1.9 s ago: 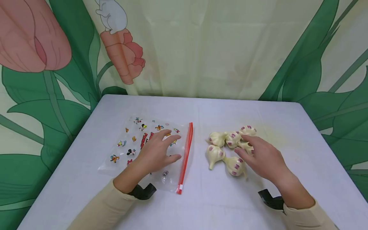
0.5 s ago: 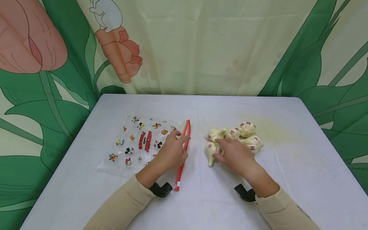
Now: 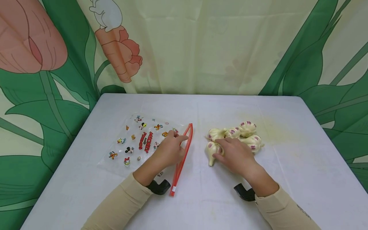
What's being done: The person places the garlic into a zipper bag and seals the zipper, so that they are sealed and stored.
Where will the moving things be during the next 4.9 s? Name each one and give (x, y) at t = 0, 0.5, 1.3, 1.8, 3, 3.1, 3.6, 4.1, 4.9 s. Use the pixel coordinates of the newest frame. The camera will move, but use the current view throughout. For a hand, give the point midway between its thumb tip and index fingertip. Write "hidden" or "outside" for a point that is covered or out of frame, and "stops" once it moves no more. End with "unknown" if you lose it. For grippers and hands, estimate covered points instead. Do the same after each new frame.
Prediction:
clear cartoon-print bag with red zipper: (148, 151) (150, 149) (149, 148) (151, 146) (155, 145) (156, 144) (157, 144) stops
white garlic bulb with purple marks: (213, 150) (209, 152) (202, 153) (199, 154) (191, 144) (192, 144) (193, 147) (194, 147) (186, 144)
left hand: (187, 144) (184, 140) (183, 137) (184, 137) (187, 139) (187, 139) (186, 137) stops
right hand: (217, 150) (213, 150) (206, 154) (203, 154) (196, 145) (196, 146) (195, 148) (196, 147) (195, 139)

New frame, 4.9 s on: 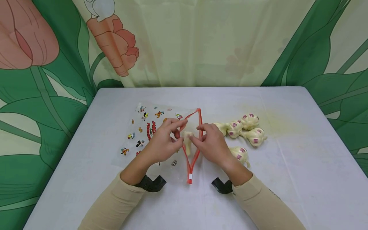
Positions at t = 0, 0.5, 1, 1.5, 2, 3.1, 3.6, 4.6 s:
white garlic bulb with purple marks: (240, 155) (240, 155) (240, 155) (240, 155) (237, 155) (202, 142) (191, 142) hidden
right hand: (195, 134) (197, 135) (218, 139) (237, 149) (240, 154) (207, 143) (191, 143) (184, 143)

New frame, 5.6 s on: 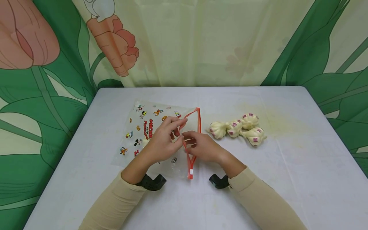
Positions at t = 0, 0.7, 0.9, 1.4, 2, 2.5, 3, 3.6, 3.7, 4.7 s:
white garlic bulb with purple marks: (218, 130) (218, 130) (218, 130) (217, 131) (217, 133) (216, 133) (200, 145) (185, 147) (183, 147) (176, 145)
right hand: (185, 143) (214, 130) (221, 125) (226, 128) (228, 131) (229, 133) (214, 146) (197, 150) (195, 150) (184, 145)

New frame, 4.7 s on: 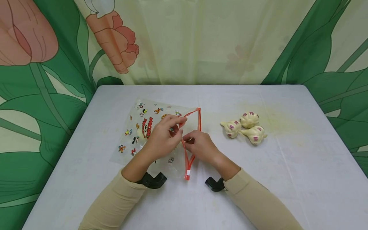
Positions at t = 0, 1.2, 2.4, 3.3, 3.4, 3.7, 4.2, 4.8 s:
white garlic bulb with purple marks: (232, 129) (232, 129) (232, 129) (230, 128) (230, 128) (229, 128) (228, 126) (204, 133)
right hand: (184, 143) (180, 145) (234, 123) (231, 128) (231, 128) (231, 128) (228, 126) (207, 134)

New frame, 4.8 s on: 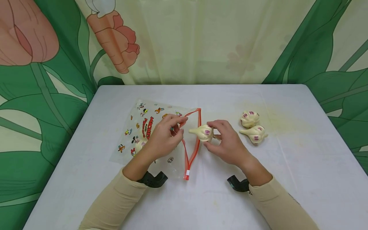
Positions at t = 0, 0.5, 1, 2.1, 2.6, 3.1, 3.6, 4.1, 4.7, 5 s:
white garlic bulb with purple marks: (205, 133) (189, 133) (184, 136) hidden hidden hidden hidden hidden hidden hidden
right hand: (208, 134) (192, 135) (189, 136) (183, 137) (182, 138) (181, 143) (193, 139) (225, 134) (257, 131) (259, 132)

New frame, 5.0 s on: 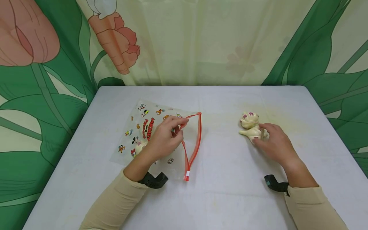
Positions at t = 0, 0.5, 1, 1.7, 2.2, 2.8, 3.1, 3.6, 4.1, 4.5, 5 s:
white garlic bulb with purple marks: (255, 134) (253, 136) (236, 141) (207, 142) (193, 143) (185, 142) (182, 142) (177, 145) hidden hidden hidden
right hand: (259, 133) (257, 135) (240, 142) (209, 143) (195, 143) (186, 142) (184, 142) (181, 144) (181, 151) (181, 150) (209, 134)

